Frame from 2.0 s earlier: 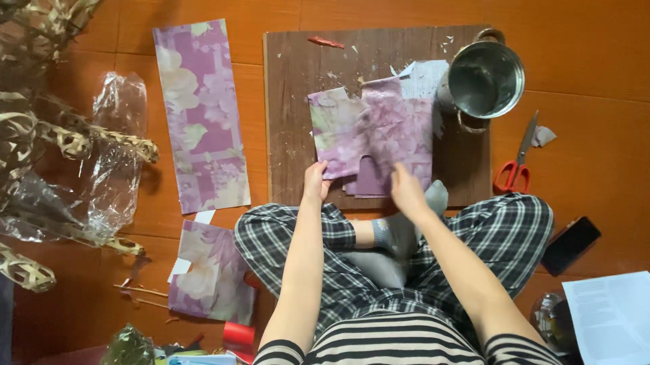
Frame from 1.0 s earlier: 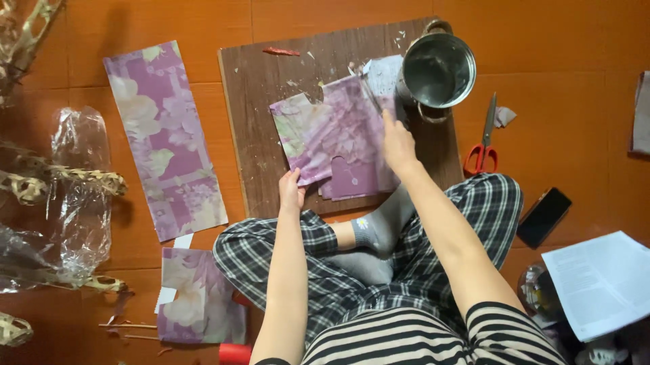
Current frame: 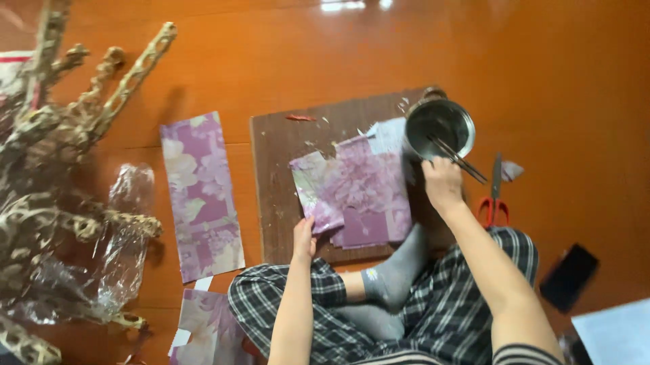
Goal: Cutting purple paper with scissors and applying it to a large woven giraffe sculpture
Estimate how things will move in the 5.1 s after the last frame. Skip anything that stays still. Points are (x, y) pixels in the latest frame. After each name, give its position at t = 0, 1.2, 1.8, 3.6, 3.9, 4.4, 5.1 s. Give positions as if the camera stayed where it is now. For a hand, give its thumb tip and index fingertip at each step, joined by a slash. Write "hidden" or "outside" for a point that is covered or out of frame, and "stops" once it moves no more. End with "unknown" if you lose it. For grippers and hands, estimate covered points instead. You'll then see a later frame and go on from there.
woven bamboo giraffe frame: hidden hidden outside (241, 227) (249, 226) (231, 233) (295, 223)
notched purple floral paper: (340, 185) (393, 190) (403, 175) (493, 208) (520, 225) (500, 235) (415, 196)
left hand: (314, 211)/(315, 210) (157, 211)/(115, 204) (49, 253)/(25, 247) outside outside (257, 231)/(262, 197) (285, 176)/(275, 161)
right hand: (425, 167)/(428, 169) (413, 178)/(397, 166) (421, 164)/(419, 154) (535, 207)/(516, 183) (562, 226)/(543, 199) (536, 232)/(514, 222) (385, 224)/(390, 238)

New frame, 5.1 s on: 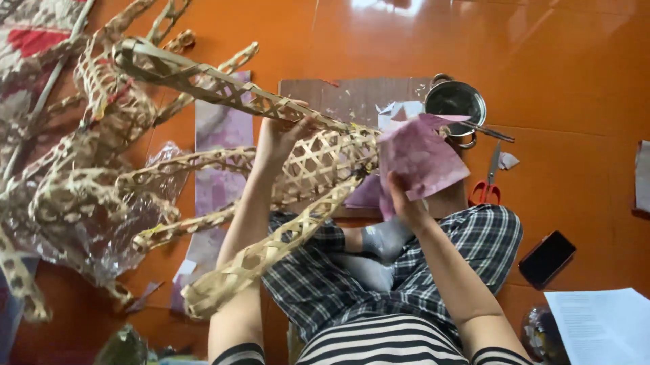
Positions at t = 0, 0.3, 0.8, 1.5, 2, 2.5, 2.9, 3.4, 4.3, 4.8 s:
woven bamboo giraffe frame: (315, 164) (309, 154) (302, 168) (311, 168) (315, 172) (315, 173) (310, 171) (310, 165) (294, 171) (296, 168)
notched purple floral paper: (421, 157) (394, 141) (348, 142) (343, 165) (346, 165) (347, 160) (342, 155) (331, 162) (319, 162) (319, 159)
left hand: (314, 120)/(306, 107) (297, 114)/(293, 107) (307, 139)/(299, 130) (304, 151)/(302, 154) (304, 160)/(303, 158) (307, 158)/(301, 165) (309, 154)/(289, 134) (322, 134)/(323, 127) (305, 190)/(302, 195) (308, 189)/(295, 183)
right hand: (391, 179)/(394, 193) (365, 168)/(364, 158) (325, 173)/(307, 155) (380, 142)/(378, 152) (381, 121)/(381, 129) (379, 121)/(391, 93) (342, 180)/(336, 147) (338, 181)/(329, 143) (329, 183)/(331, 140) (332, 183)/(326, 140)

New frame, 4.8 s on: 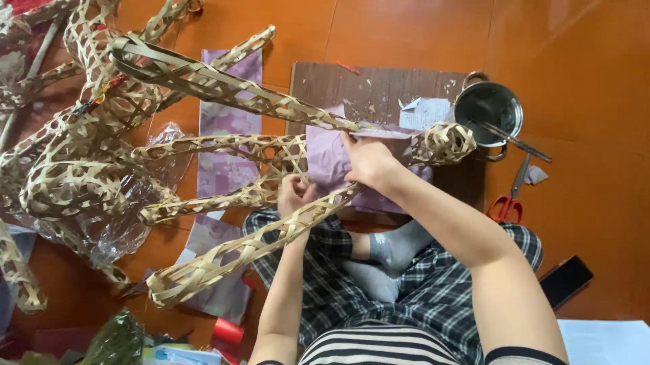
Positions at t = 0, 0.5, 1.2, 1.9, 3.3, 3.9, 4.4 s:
woven bamboo giraffe frame: (310, 162) (304, 158) (311, 147) (317, 147) (341, 160) (345, 164) (353, 173)
notched purple floral paper: (335, 154) (344, 141) (352, 121) (345, 123) (377, 157) (379, 169) (364, 175)
left hand: (321, 185)/(307, 178) (345, 137)/(349, 132) (337, 119)/(340, 105) (353, 173)/(359, 167) (376, 146)/(360, 148) (386, 148)/(390, 127) (384, 143)/(387, 129)
right hand: (348, 183)/(345, 134) (344, 168)/(337, 129) (364, 91)/(371, 58) (363, 95)/(372, 63) (395, 123)/(402, 127) (384, 107)/(368, 132) (369, 165)/(378, 131)

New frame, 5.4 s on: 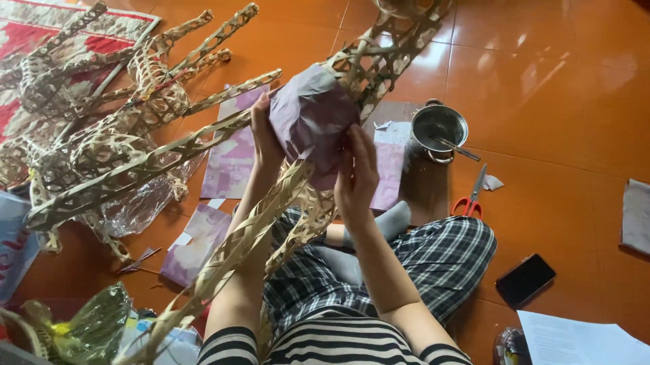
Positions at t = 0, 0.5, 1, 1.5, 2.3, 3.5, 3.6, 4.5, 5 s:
woven bamboo giraffe frame: (310, 152) (314, 166) (312, 173) (312, 174) (311, 163) (332, 129) (320, 117) (294, 104) (294, 104)
notched purple floral paper: (312, 122) (306, 136) (299, 141) (302, 141) (298, 134) (293, 96) (275, 77) stops
left hand: (266, 90)/(284, 87) (268, 105)/(284, 110) (269, 111)/(285, 115) (279, 118)/(302, 112) (266, 108)/(292, 96) (272, 112)/(286, 114) (273, 116)/(284, 123) (351, 200)/(338, 185) (353, 208)/(343, 197)
right hand: (349, 152)/(356, 126) (348, 142)/(362, 123) (336, 154)/(339, 135) (343, 148)/(350, 146) (344, 167)/(340, 134) (349, 187)/(349, 191) (333, 171)/(333, 172) (469, 175)/(474, 154) (472, 163)/(473, 163)

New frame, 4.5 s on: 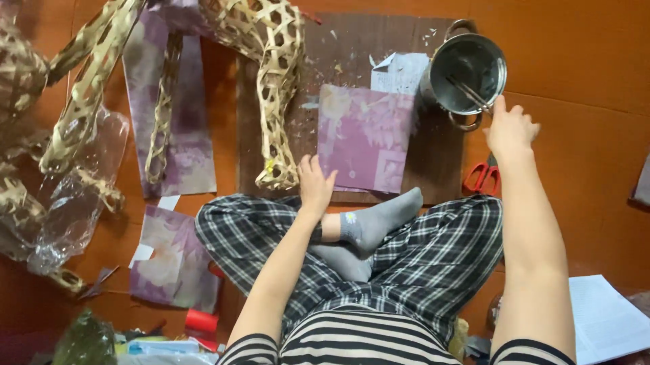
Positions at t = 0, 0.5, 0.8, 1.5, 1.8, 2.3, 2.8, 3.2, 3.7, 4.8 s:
pair of dark chopsticks: (471, 95) (486, 96) (473, 125) (356, 133) (338, 183) (396, 208) (460, 110) (458, 121) (370, 176) (381, 103)
square purple floral paper: (364, 139) (364, 139) (379, 153) (346, 146) (348, 144) (351, 145) (351, 142) (360, 138) (355, 130) (345, 131)
left hand: (335, 172)/(317, 154) (337, 180)/(323, 167) (327, 175)/(327, 176) (323, 181)/(321, 180) (323, 177)/(322, 172) (316, 173)/(317, 168) (318, 172)/(318, 166) (323, 168)/(322, 161) (322, 162)/(329, 167) (326, 163)/(331, 163)
right hand: (486, 129)/(498, 98) (494, 115)/(494, 112) (464, 153)/(459, 151) (374, 167)/(368, 142) (366, 207)/(355, 184) (410, 251)/(405, 221) (454, 136)/(454, 128) (470, 132)/(470, 126) (394, 206)/(386, 189) (393, 144)/(387, 120)

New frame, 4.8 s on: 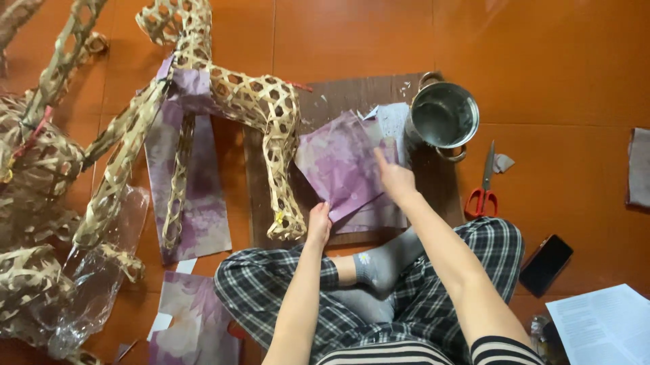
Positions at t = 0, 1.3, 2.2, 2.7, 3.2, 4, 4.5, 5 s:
woven bamboo giraffe frame: (234, 94) (231, 97) (267, 109) (267, 109) (267, 109) (266, 113) (259, 111) (259, 119)
pair of dark chopsticks: (368, 137) (443, 143) stops
square purple floral paper: (340, 165) (379, 230) (328, 189) (325, 177) (313, 171) (311, 157) (311, 164) (313, 176)
left hand: (328, 197)/(332, 197) (282, 173)/(275, 167) (274, 174)/(287, 173) (282, 170)/(283, 172) (283, 170)/(283, 173) (317, 154)/(306, 141) (316, 152)/(294, 141) (318, 159)/(312, 156)
right hand: (384, 170)/(376, 151) (411, 241)/(396, 248) (325, 116)/(336, 118) (323, 102)/(335, 107) (302, 152)/(323, 120) (321, 147)/(335, 140) (315, 201)/(318, 186) (322, 182)/(323, 177)

